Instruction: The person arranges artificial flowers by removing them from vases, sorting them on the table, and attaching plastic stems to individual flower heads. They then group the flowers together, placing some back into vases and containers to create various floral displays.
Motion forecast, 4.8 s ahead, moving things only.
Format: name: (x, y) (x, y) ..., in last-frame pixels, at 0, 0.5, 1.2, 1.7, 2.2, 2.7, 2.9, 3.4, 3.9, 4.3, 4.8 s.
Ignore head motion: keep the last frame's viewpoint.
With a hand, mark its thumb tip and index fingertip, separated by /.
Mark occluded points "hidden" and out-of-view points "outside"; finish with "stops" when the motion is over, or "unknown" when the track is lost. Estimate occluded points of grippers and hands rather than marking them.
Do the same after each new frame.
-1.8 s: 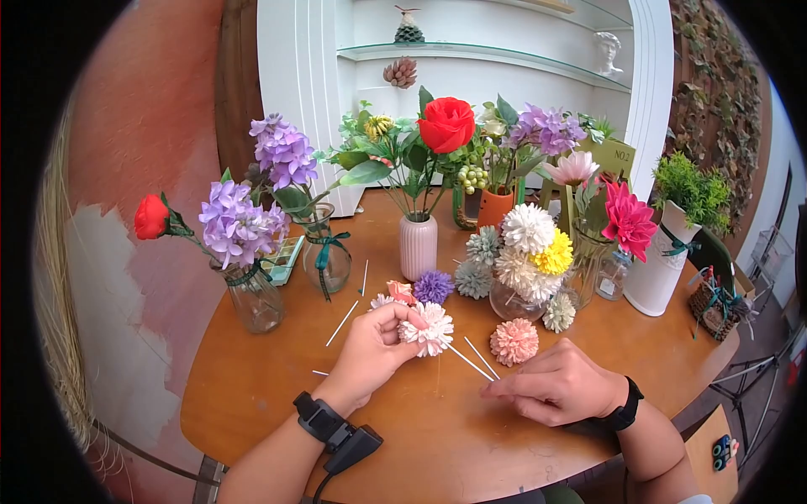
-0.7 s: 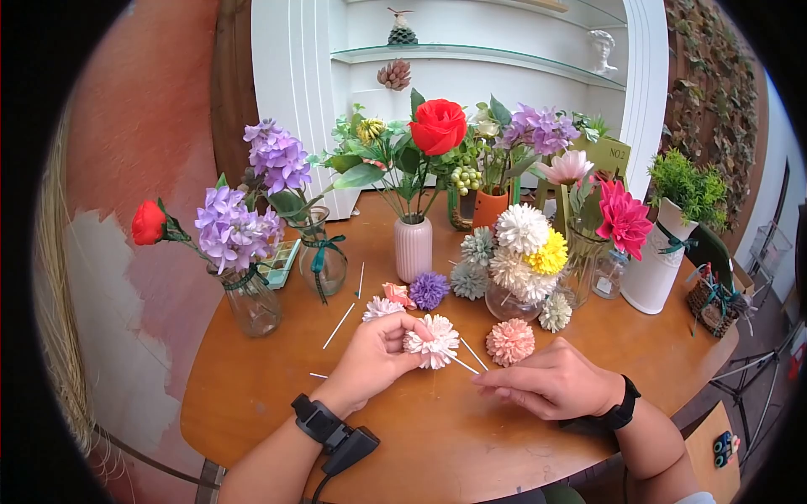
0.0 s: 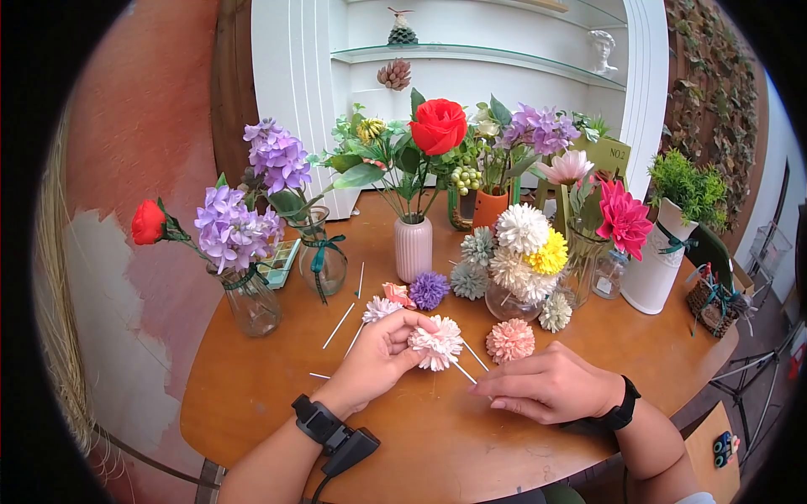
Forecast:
left hand: (428, 353)/(435, 331) (424, 346)/(424, 319) (426, 341)/(421, 321) (427, 342)/(423, 323) (428, 342)/(423, 323) (429, 343)/(423, 324) (428, 343)/(423, 323) (427, 342)/(421, 324) (428, 344)/(424, 326) (430, 347)/(424, 327) (429, 343)/(423, 317)
right hand: (497, 405)/(480, 391) (496, 407)/(484, 396) (497, 407)/(483, 396) (498, 407)/(484, 398) (498, 406)/(484, 397) (501, 404)/(485, 396) (505, 400)/(486, 396) (508, 398)/(485, 396) (513, 396)/(487, 394) (512, 395)/(486, 393) (501, 395)/(490, 384)

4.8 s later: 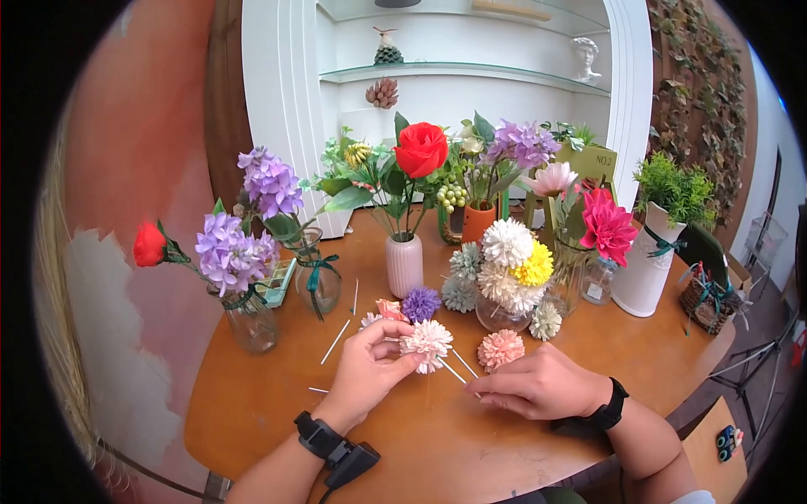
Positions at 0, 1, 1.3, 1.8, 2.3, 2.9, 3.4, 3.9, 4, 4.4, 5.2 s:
pale peach pompom flower: (427, 345) (433, 328) (494, 343) (553, 288) (585, 268) (583, 261) (565, 258) (542, 262) (542, 265) (543, 266) (534, 273)
white plastic stem: (454, 373) (466, 370) (518, 384) hidden hidden (547, 266) hidden hidden hidden hidden hidden
left hand: (421, 356)/(414, 332) (427, 341)/(429, 322) (482, 351)/(488, 327) (445, 343)/(440, 321) (404, 357)/(401, 344) (414, 371)/(417, 361) stops
right hand: (490, 403)/(479, 393) (510, 358)/(507, 342) (516, 360)/(516, 315) (571, 304)/(587, 276) (578, 283)/(595, 272) (574, 278)/(592, 264) (566, 274)/(579, 258) (550, 284)/(553, 264) (552, 283)/(557, 264) (549, 287)/(558, 268) (547, 291)/(550, 261)

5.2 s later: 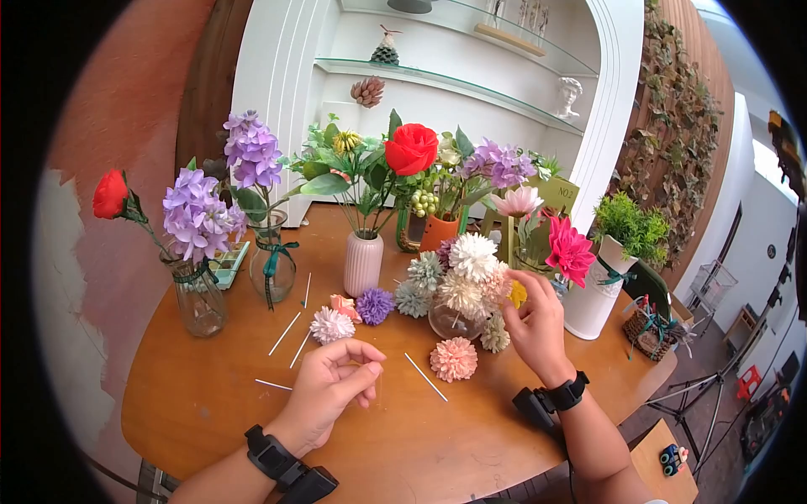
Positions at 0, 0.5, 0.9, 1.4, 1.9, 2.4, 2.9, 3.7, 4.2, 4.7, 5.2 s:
pinkish-white pompom flower: (332, 325) (332, 325) (332, 325) (332, 325) (332, 325) (345, 359) (356, 334) (357, 342) (380, 350) (358, 346) (369, 348)
white plastic stem: (426, 377) (426, 377) (426, 377) (426, 377) (422, 374) (415, 417) (407, 395) (395, 378) (396, 359) (387, 375) (403, 383)
left hand: (380, 367)/(381, 360) (378, 366)/(379, 360) (379, 368)/(379, 362) (372, 361)/(371, 354) (314, 341)/(317, 318) (357, 380)/(367, 357) (365, 324)/(369, 304) (380, 362)/(374, 328) (398, 356)/(402, 342) (379, 351)/(373, 329) (383, 352)/(385, 337)
right hand: (508, 303)/(513, 275) (513, 306)/(524, 268) (508, 314)/(513, 278) (468, 367)/(466, 355) (459, 415)/(446, 394) (460, 408)/(464, 398) (468, 393)/(462, 386) (455, 415)/(442, 410) (452, 387)/(431, 381) (445, 395)/(421, 393) (448, 407)/(425, 398)

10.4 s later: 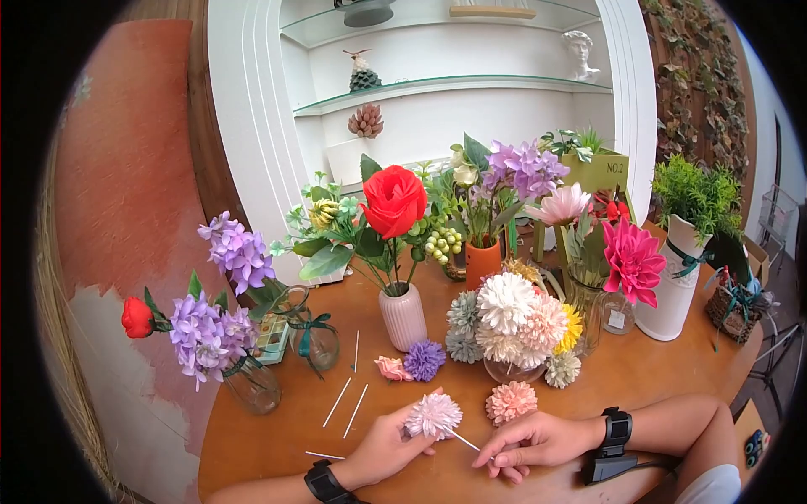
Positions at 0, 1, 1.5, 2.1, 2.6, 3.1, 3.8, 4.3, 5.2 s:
pinkish-white pompom flower: (434, 417) (437, 418) (433, 412) (403, 398) (331, 320) (339, 309) (358, 299) (381, 293) (381, 293)
white plastic stem: (463, 440) (473, 434) (471, 431) (456, 410) (368, 306) (379, 310) (392, 294) hidden hidden
small pink blossom: (392, 369) (392, 369) (392, 369) (392, 369) (392, 369) (392, 369) (392, 369) (392, 369) (392, 392)
left hand: (439, 433)/(441, 399) (436, 434)/(442, 410) (430, 428)/(437, 405) (403, 407)/(410, 380) (338, 334)/(313, 323) (337, 323)/(318, 308) (349, 324)/(338, 298) (368, 345)/(366, 319) (398, 398)/(398, 387)
right hand: (500, 461)/(472, 464) (501, 448)/(484, 449) (501, 448)/(482, 449) (503, 420)/(487, 406) (498, 427)/(484, 422) (497, 433)/(483, 435) (496, 435)/(484, 440) (496, 438)/(485, 443) (495, 442)/(484, 447)

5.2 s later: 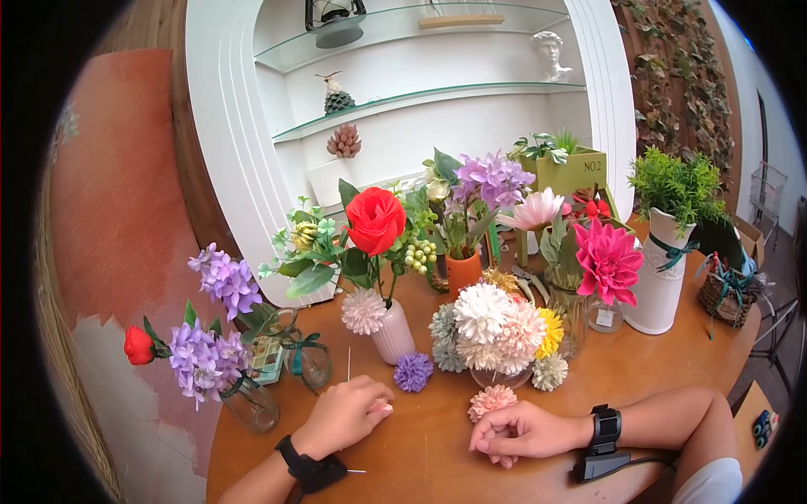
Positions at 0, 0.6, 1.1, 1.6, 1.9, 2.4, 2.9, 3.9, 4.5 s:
small pink blossom: (383, 404) hidden hidden hidden hidden hidden hidden (439, 424) (411, 397)
white plastic stem: (349, 363) (352, 366) (356, 367) (390, 395) (457, 471) (493, 480) (459, 475) (461, 433) (451, 432)
left hand: (387, 410)/(388, 399) (346, 400)/(344, 384) (350, 401)/(349, 385) (388, 436)/(387, 419) (428, 469)/(453, 448) outside/(491, 502) (440, 480)/(460, 468) (435, 439)/(429, 418) (396, 400)/(402, 397)
right hand: (482, 447)/(472, 452) (482, 448)/(473, 453) (482, 448)/(473, 453) (483, 449)/(474, 453) (482, 449)/(472, 453) (482, 451)/(473, 455) (481, 466)/(479, 457) (481, 443)/(477, 436) (488, 462)/(457, 449)

